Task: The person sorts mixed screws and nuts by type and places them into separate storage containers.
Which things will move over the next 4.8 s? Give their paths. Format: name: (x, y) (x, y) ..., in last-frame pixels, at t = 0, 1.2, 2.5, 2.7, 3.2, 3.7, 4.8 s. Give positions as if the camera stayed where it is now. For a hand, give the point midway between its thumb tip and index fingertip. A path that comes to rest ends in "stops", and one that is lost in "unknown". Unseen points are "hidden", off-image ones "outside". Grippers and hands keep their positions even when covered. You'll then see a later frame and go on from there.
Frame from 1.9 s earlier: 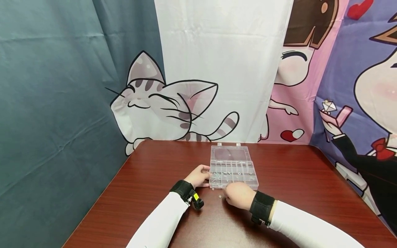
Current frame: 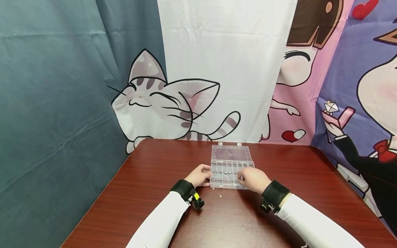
small silver nut: (220, 196) (220, 196) (219, 196) (220, 196) (230, 184) (241, 179) hidden
right hand: (235, 180) (218, 197) (217, 196) (217, 197) (226, 185) (238, 180) (232, 181)

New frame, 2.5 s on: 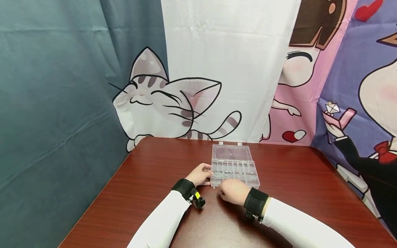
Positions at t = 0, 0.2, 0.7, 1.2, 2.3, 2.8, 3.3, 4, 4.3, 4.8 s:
small silver nut: (220, 195) (221, 195) (231, 183) (242, 178) hidden hidden hidden hidden hidden hidden
right hand: (217, 196) (218, 196) (227, 185) (238, 179) (233, 180) (216, 190) (212, 189) (214, 190) (214, 191) (216, 193)

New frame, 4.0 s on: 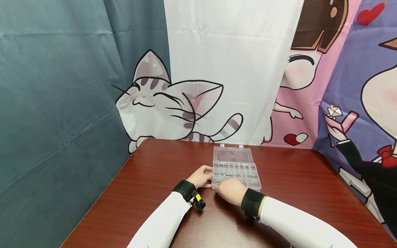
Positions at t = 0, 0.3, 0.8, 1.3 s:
small silver nut: (216, 191) (218, 193) (219, 194) (237, 178)
right hand: (215, 192) (215, 193) (217, 195) (233, 181)

